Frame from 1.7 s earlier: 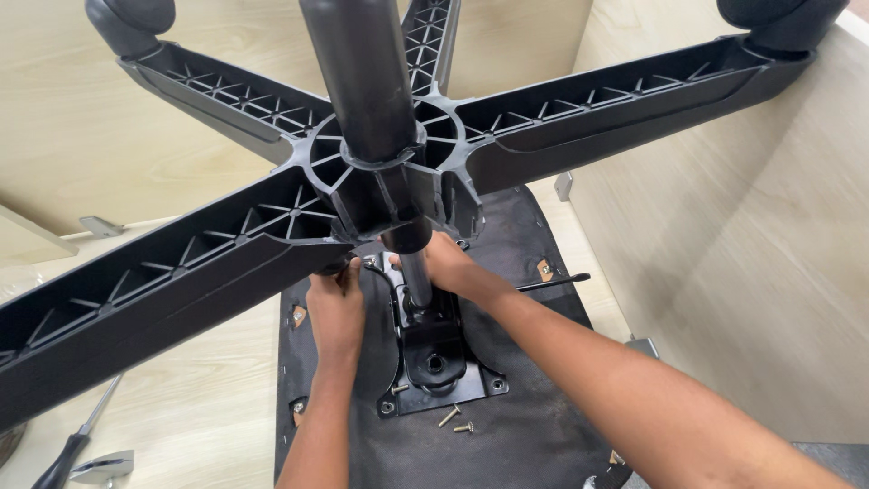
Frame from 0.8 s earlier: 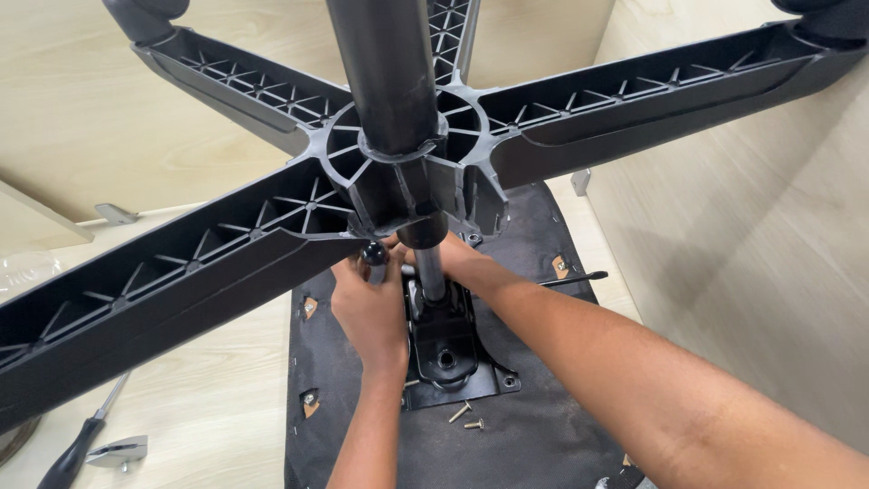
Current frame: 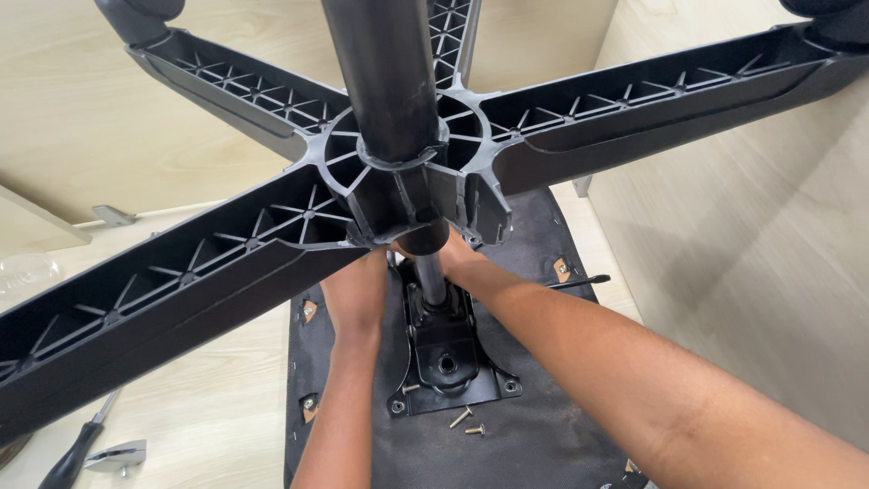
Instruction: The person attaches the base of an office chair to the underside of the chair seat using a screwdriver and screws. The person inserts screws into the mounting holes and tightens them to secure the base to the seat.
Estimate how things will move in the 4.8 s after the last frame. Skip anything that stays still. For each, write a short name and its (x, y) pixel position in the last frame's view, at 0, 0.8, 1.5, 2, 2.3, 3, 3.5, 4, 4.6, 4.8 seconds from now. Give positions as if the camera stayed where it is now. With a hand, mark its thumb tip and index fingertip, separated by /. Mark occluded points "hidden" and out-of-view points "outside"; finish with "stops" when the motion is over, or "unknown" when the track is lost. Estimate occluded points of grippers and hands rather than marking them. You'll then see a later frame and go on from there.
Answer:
left hand: (381, 236)/(381, 240) (368, 245)/(365, 251) (372, 249)/(371, 253) (370, 237)/(363, 237) (367, 235)/(358, 230) (386, 243)/(385, 241) (363, 214)/(357, 203) (335, 239)/(347, 243) stops
right hand: (383, 243)/(389, 238) (387, 247)/(381, 249) (383, 245)/(378, 241) (388, 250)/(380, 246) (388, 250)/(380, 246) (384, 249)/(374, 244) (464, 263)/(457, 256) (518, 370)/(519, 349) (495, 371)/(511, 322) (494, 372)/(509, 321)

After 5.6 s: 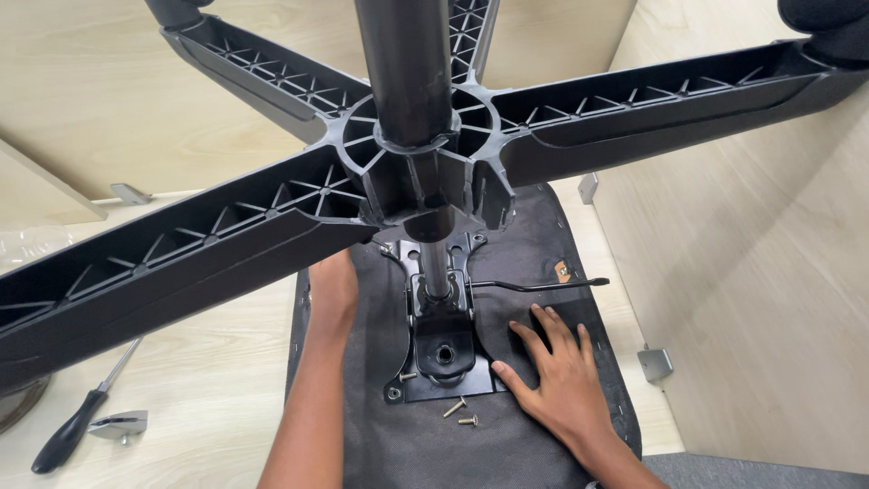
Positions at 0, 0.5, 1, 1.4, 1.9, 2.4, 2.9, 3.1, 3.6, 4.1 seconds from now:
left hand: (344, 235)/(357, 227) (360, 226)/(377, 238) (359, 253)/(370, 244) (333, 234)/(351, 227) (362, 210)/(360, 201) (356, 192)/(349, 181) (358, 191)/(352, 182) (375, 190)/(369, 179) (363, 188)/(356, 178) (382, 188)/(377, 176)

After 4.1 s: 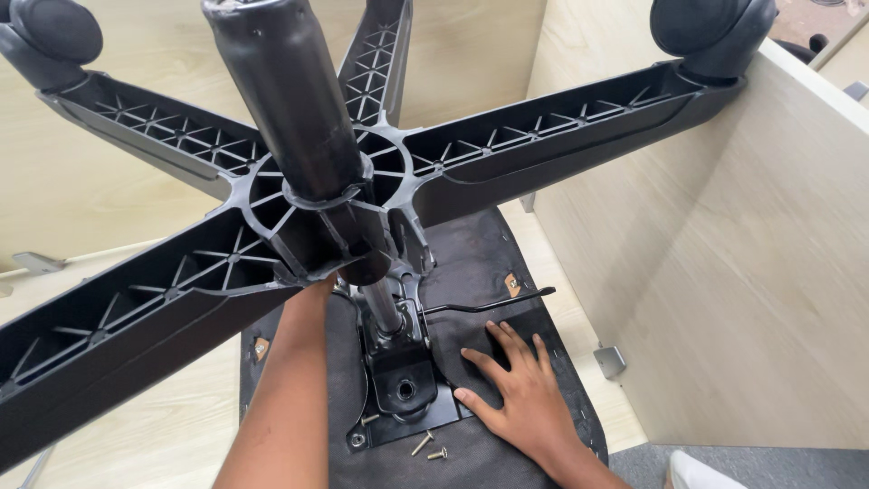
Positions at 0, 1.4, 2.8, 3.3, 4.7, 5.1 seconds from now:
black star-shaped chair base: (327, 197) (327, 197) (327, 197) (327, 197) (316, 183) (333, 192)
left hand: (332, 216)/(327, 204) (313, 232)/(307, 219) (304, 241)/(298, 231) (297, 243)/(292, 235) (327, 285)/(332, 268) (282, 290)/(305, 275)
right hand: (459, 395)/(465, 352) (356, 301)/(359, 266) (364, 300)/(371, 275) (361, 303)/(372, 281) (215, 410)/(183, 359) (192, 407)/(139, 348)

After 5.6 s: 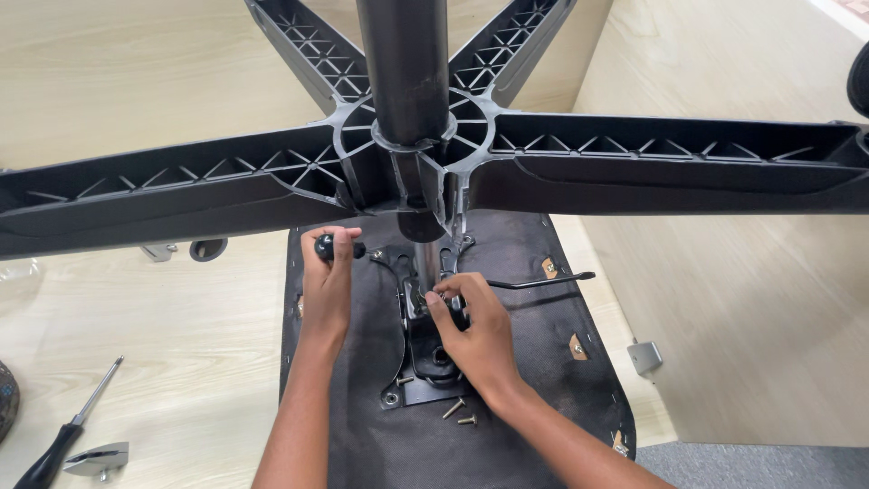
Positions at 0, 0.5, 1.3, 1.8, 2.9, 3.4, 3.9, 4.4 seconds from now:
black-handled screwdriver: (339, 249) (315, 258) (344, 230) hidden hidden hidden (360, 233) hidden
left hand: (342, 228)/(351, 239) (324, 245)/(303, 245) (346, 235)/(349, 232) (365, 256)/(366, 237) (364, 215)/(358, 222) (368, 214)/(360, 216) (374, 225)/(371, 217) (374, 231)/(370, 227)
right hand: (427, 296)/(438, 293) (412, 290)/(432, 282) (327, 240)/(339, 231) (373, 219)/(376, 223) (365, 204)/(371, 207) (364, 211)/(370, 210) (376, 218)/(371, 221) (369, 218)/(375, 231)

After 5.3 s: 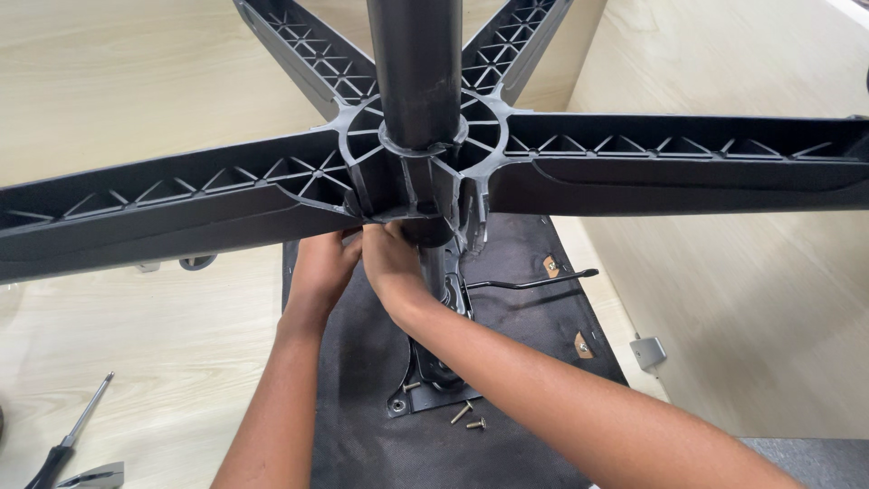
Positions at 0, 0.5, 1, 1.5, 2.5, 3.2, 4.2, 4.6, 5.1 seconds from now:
black-handled screwdriver: hidden (370, 246) (331, 278) (303, 262) (345, 241) (331, 243) stops
left hand: (370, 233)/(366, 220) (397, 252)/(367, 238) (367, 254)/(352, 264) (322, 259)/(315, 242) (362, 227)/(358, 220) (345, 231)/(339, 231) stops
right hand: (368, 217)/(370, 231) (401, 300)/(393, 294) (380, 340)/(374, 324) (519, 318)/(513, 315) (498, 324)/(502, 309) (499, 322)/(501, 313) stops

